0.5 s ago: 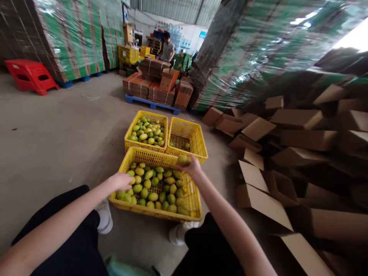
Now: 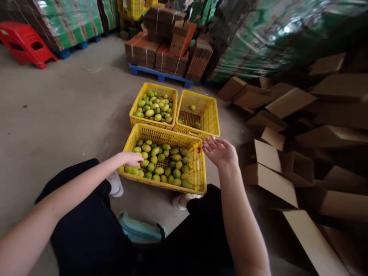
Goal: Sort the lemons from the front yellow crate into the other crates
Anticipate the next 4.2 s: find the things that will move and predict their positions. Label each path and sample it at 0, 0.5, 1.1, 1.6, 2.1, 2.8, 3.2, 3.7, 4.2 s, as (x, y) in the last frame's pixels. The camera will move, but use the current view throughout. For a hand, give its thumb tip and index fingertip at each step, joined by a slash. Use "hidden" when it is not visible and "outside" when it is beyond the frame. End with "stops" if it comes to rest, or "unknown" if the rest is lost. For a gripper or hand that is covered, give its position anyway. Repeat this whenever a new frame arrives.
bumpy light green lemon: hidden hidden hidden (176, 147) (163, 141) (159, 142) (165, 143) (172, 139) (168, 135)
large green lemon: hidden hidden hidden hidden hidden (174, 156) (196, 144) (195, 140) (188, 137)
right hand: (214, 144)/(213, 139) (212, 148)/(214, 145) (240, 145)/(243, 145) (226, 142)/(226, 142) (173, 173)/(176, 171) (172, 158)/(179, 155) (200, 142)/(197, 139) (189, 151)/(198, 132) (180, 148)/(191, 131)

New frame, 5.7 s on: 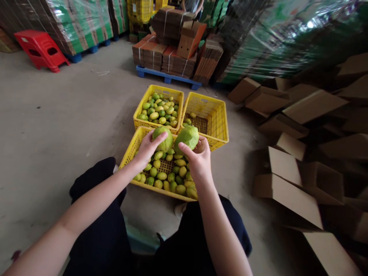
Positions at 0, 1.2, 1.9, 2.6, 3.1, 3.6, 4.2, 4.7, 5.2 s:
bumpy light green lemon: (163, 139) (167, 133) (158, 132) (172, 141) (169, 135) (170, 135) (168, 141) (169, 142) (165, 145)
large green lemon: (187, 140) (186, 140) (186, 144) (192, 142) (188, 143) (189, 142) (187, 148) (188, 148) (182, 152)
left hand: (168, 132)/(165, 134) (169, 134)/(169, 128) (163, 129)/(159, 131) (181, 153)/(171, 132) (174, 146)/(169, 127) (167, 136)/(168, 132) (174, 138)/(174, 135) (175, 137)/(177, 137) (171, 136)/(170, 136)
right hand: (179, 142)/(192, 139) (177, 146)/(190, 141) (176, 151)/(191, 143) (181, 149)/(196, 141) (180, 151)/(193, 139) (194, 147)/(194, 139) (193, 147)/(187, 144) (197, 144)/(187, 142) (194, 139)/(181, 140)

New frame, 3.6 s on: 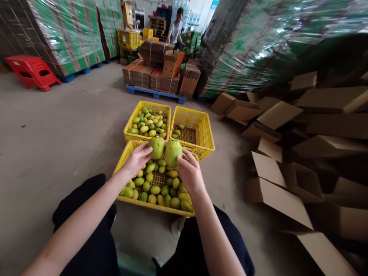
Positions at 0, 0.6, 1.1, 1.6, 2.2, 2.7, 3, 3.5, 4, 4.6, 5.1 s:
bumpy light green lemon: (156, 147) (155, 153) (156, 154) (153, 157) (147, 158) (148, 161) (148, 160) (154, 154) (154, 152) (153, 149) (151, 149)
large green lemon: (173, 153) (172, 158) (173, 158) (169, 163) (168, 161) (164, 163) (164, 163) (165, 161) (171, 159) (171, 156) (176, 159)
left hand: (154, 148)/(154, 145) (160, 149)/(161, 147) (161, 149)/(163, 148) (158, 148)/(157, 148) (146, 142)/(152, 151) (149, 146)/(154, 153) (149, 145)/(154, 151) (156, 140)/(155, 146) unknown
right hand: (178, 156)/(178, 149) (177, 157)/(172, 154) (180, 154)/(172, 153) (178, 150)/(167, 151) (177, 148)/(166, 153) (175, 156)/(161, 157) (175, 154)/(161, 156) (165, 147)/(164, 152) (176, 150)/(172, 150) (175, 149)/(169, 149) (179, 152)/(176, 151)

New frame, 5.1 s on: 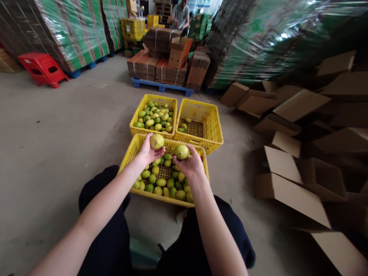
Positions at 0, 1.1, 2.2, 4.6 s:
bumpy light green lemon: (157, 142) (167, 137) (165, 142) hidden
large green lemon: (182, 152) (184, 141) (193, 150) (205, 178)
left hand: (151, 134)/(164, 141) (169, 142)/(159, 126) (159, 130)/(170, 131) (155, 179)/(150, 180)
right hand: (185, 145)/(182, 144) (179, 148)/(189, 135) (202, 140)/(195, 140) (209, 167)/(203, 168)

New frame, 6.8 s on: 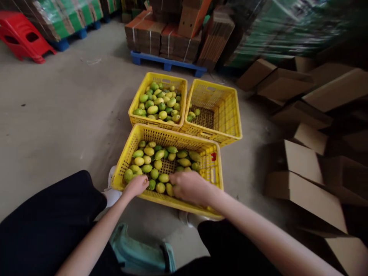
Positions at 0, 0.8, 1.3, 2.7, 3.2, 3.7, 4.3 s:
half green, half yellow lemon: hidden hidden (152, 181) (144, 173) (140, 154) (161, 152) (160, 144)
ridged yellowish lemon: hidden hidden hidden hidden (199, 184) (167, 190) (170, 199)
left hand: (147, 181)/(148, 184) (147, 181)/(148, 185) (153, 189)/(151, 171) (150, 162)/(148, 168) (135, 139)/(150, 147) (165, 141)/(172, 153) (164, 131)/(162, 134)

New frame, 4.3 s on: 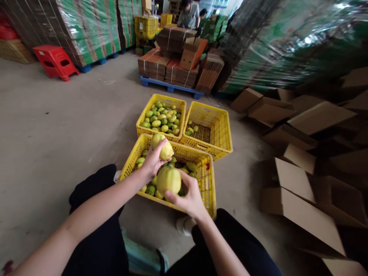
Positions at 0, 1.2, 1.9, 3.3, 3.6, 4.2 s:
half green, half yellow lemon: (163, 146) (174, 144) (163, 143) (167, 145) (166, 144) (170, 151)
ridged yellowish lemon: (169, 181) (194, 143) (181, 146) (195, 151) (199, 147) hidden
left hand: (167, 136)/(165, 140) (185, 153)/(179, 132) (159, 133)/(166, 135) (162, 138)/(173, 138) (160, 133)/(173, 135) (170, 135)/(176, 132)
right hand: (163, 189)/(166, 181) (185, 149)/(195, 131) (186, 150)/(180, 140) (204, 146)/(192, 145) (206, 142)/(203, 138) (168, 157)/(174, 137)

